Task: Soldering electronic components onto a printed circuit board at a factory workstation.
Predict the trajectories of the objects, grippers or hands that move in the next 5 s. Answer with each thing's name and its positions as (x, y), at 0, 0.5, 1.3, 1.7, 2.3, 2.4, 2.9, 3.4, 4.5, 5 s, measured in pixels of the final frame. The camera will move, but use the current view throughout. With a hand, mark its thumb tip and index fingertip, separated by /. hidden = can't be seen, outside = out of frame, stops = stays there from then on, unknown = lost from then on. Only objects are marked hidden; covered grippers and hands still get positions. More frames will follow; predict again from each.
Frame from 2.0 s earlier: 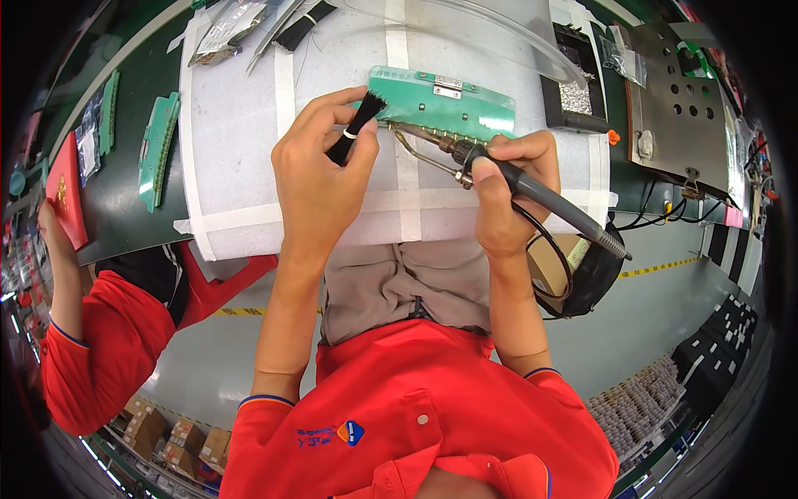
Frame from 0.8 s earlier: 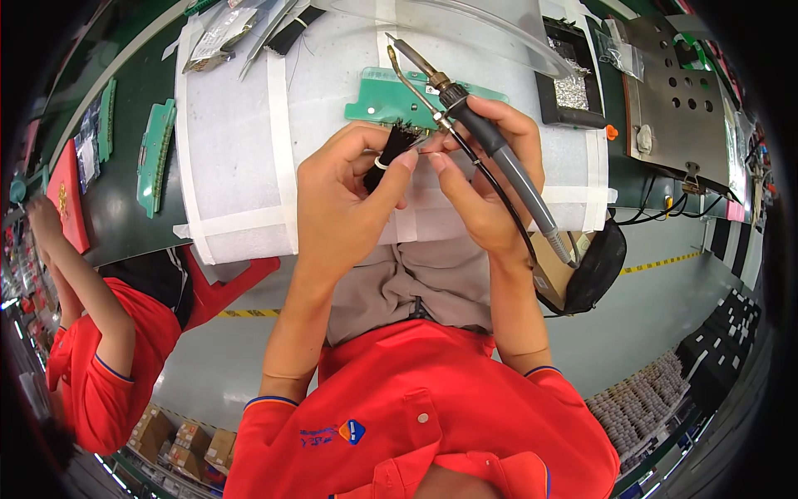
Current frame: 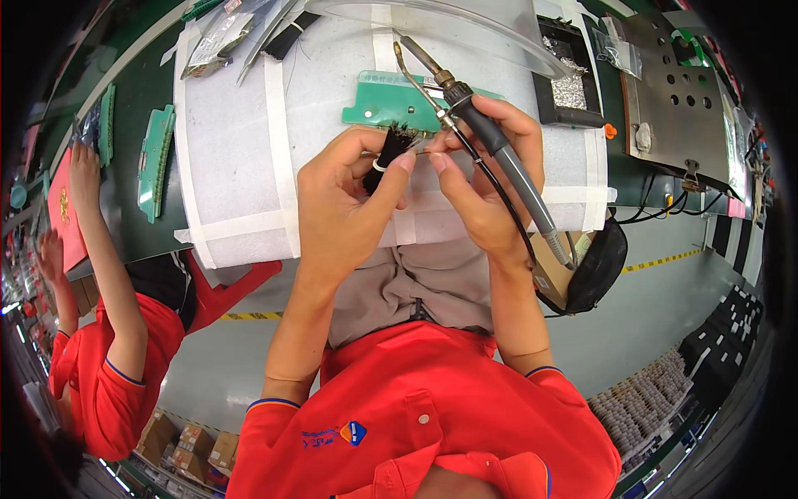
gray soldering iron with solder feed tube: (486, 132) (486, 132) (512, 172) (507, 178) (508, 178) (511, 179) (531, 178) (520, 175) (518, 155) (499, 135)
bundle of black wires with white band: (385, 160) (387, 162) (334, 135) (340, 132) (338, 133) (332, 133) (363, 145) (368, 141) (332, 137) (414, 168)
left hand: (407, 162)/(399, 161) (411, 162)/(402, 161) (357, 128)/(353, 126) (360, 127)/(354, 123) (357, 126)/(352, 121) (351, 124)/(345, 119) (374, 141)/(366, 141) (380, 140)/(370, 140) (359, 136)/(351, 130) (432, 175)/(430, 174)
right hand: (438, 162)/(474, 101) (437, 162)/(474, 100) (494, 156)/(510, 145) (491, 160)/(511, 160) (490, 171)/(510, 168) (495, 172)/(516, 168) (526, 169)/(543, 168) (503, 164)/(522, 165) (506, 158)/(517, 141) (452, 164)/(487, 103)

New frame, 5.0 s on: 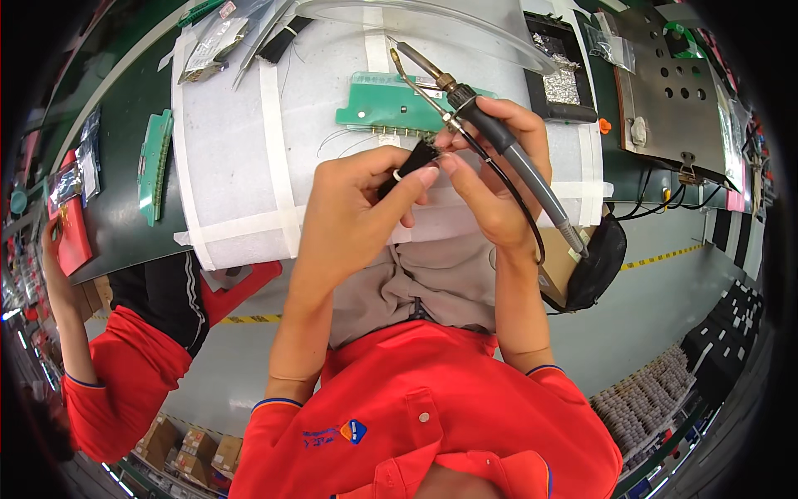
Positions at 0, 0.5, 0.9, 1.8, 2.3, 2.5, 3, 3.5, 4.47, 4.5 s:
gray soldering iron with solder feed tube: (491, 132) (497, 128) (493, 129) (522, 179) (516, 178) (516, 177) (528, 179) stops
bundle of black wires with white band: (408, 167) (397, 153) (391, 147) (363, 139) (363, 139) (350, 137) (314, 134) (375, 138) stops
left hand: (426, 174)/(425, 173) (414, 160)/(413, 157) (409, 150)/(410, 150) (374, 142)/(363, 142) (374, 140)/(362, 140) unknown
right hand: (446, 162)/(478, 101) (446, 158)/(486, 100) (443, 162)/(480, 101) (510, 170)/(528, 167) (496, 163)/(516, 167) (497, 166)/(516, 168) (515, 170)/(533, 169) (523, 170)/(541, 171) (508, 167)/(529, 171) (511, 169)/(531, 172)

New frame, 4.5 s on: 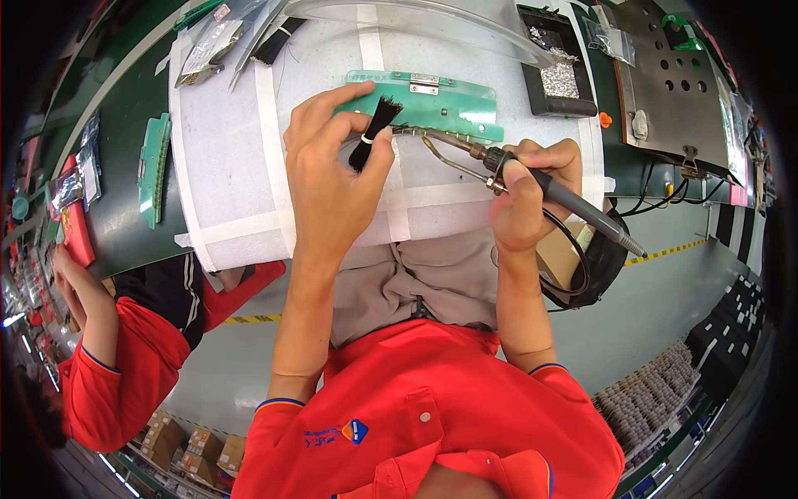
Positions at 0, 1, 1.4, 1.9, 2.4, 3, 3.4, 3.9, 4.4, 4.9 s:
gray soldering iron with solder feed tube: (527, 176) (546, 183) (539, 182) (536, 180) (532, 179) (552, 177) (552, 181) (548, 180) (550, 180) (549, 164)
bundle of black wires with white band: (372, 135) (365, 137) (388, 131) (387, 131) (386, 131) (314, 115) (399, 136) (401, 133) (401, 133) (330, 126)
left hand: (379, 133)/(371, 133) (377, 131)/(364, 131) (400, 132)/(388, 132) (397, 127)/(387, 129) (396, 127)/(388, 129) (332, 111)/(322, 113) (409, 138)/(397, 135) (412, 134)/(401, 134) (408, 133)/(399, 133) (352, 126)/(339, 124)
right hand: (510, 164)/(530, 167) (539, 174)/(552, 173) (532, 172)/(546, 173) (528, 168)/(542, 172) (520, 162)/(537, 168) (543, 165)/(555, 163) (544, 169)/(554, 168) (537, 167)/(550, 168) (541, 169)/(551, 168) (545, 154)/(558, 143)

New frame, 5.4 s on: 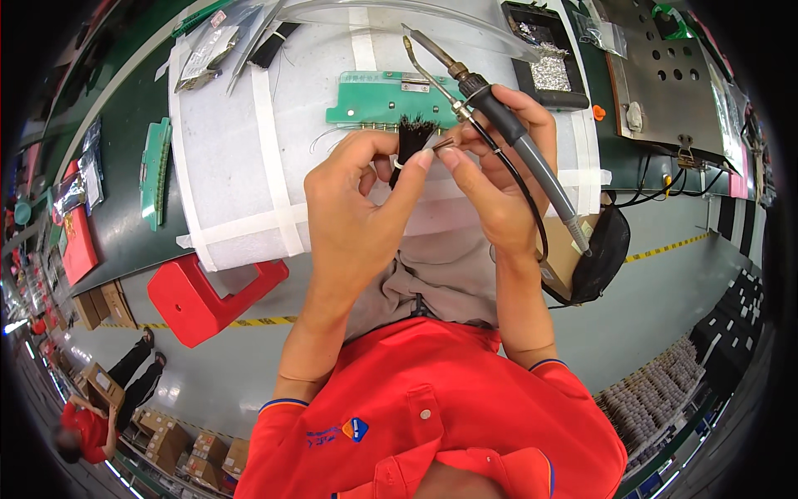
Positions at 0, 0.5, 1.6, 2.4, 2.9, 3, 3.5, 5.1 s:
gray soldering iron with solder feed tube: (504, 121) (518, 126) hidden (527, 143) (530, 134) (533, 133) (530, 133) (561, 176)
bundle of black wires with white band: (405, 152) (399, 153) hidden (401, 148) (443, 159) (439, 157) (426, 149) (402, 142)
right hand: (444, 157)/(491, 92) (469, 154)/(511, 101) unknown

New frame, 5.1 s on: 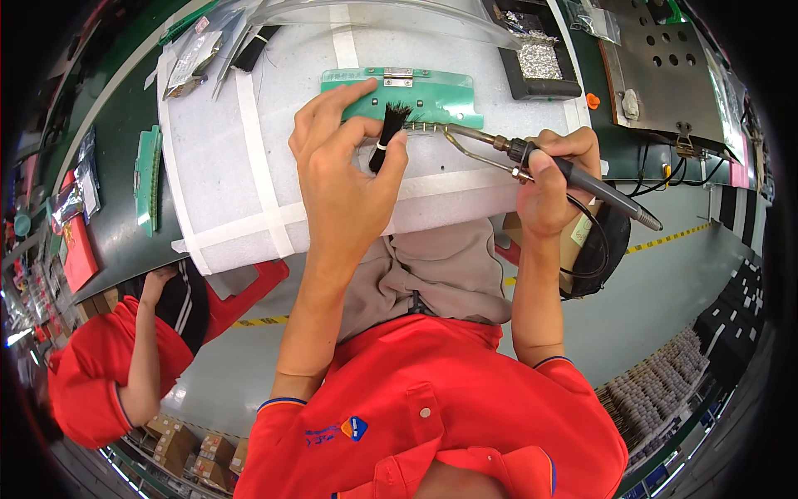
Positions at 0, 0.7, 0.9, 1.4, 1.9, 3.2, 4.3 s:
gray soldering iron with solder feed tube: (554, 167) (566, 170) (565, 173) (561, 169) (563, 169) (567, 138) (566, 134)
bundle of black wires with white band: (385, 138) (394, 138) (399, 134) (397, 134) (396, 134) (280, 85) (280, 85)
left hand: (398, 139)/(383, 142) (405, 141)/(386, 143) (412, 136)/(393, 139) (410, 135)/(391, 138) (405, 131)/(392, 136) outside/(474, 458) (341, 119)/(309, 115)
right hand: (537, 154)/(552, 155) (558, 160)/(569, 159) (557, 161)/(568, 162) (549, 156)/(563, 159) (550, 156)/(563, 159) (575, 130)/(574, 128) (574, 129)/(573, 127)

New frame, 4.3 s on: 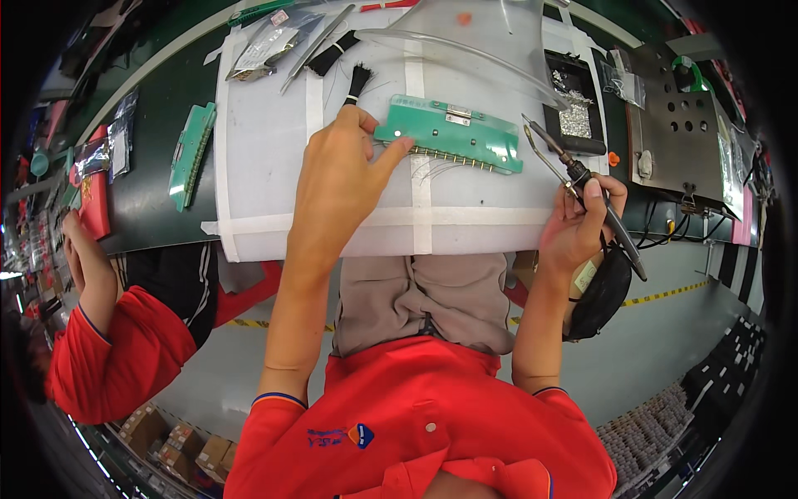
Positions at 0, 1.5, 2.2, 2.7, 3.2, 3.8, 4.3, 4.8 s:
gray soldering iron with solder feed tube: (589, 187) (591, 185) (596, 192) (563, 182) (546, 176) (513, 150) (528, 171) (523, 193)
bundle of black wires with white band: (354, 92) (354, 92) (354, 92) (354, 130) (405, 144) (440, 170) (378, 165) (376, 159)
green hinged circuit board fixture: (450, 135) (129, 176) stops
green hinged circuit board fixture: (191, 155) (190, 144) (452, 138) stops
left hand: (401, 142)/(371, 131) (202, 160)/(177, 146) (445, 166)/(446, 129) (356, 147)/(339, 142) (404, 157)/(391, 152) (445, 183)/(443, 170) (387, 165)/(379, 161) (388, 164)/(380, 159)
right hand: (596, 184)/(595, 182) (605, 186)/(602, 184) (607, 187)/(604, 189) (565, 181)/(569, 166) (540, 178)/(542, 154) (463, 173)/(501, 121) (512, 167)/(526, 153) (507, 179)/(524, 180)

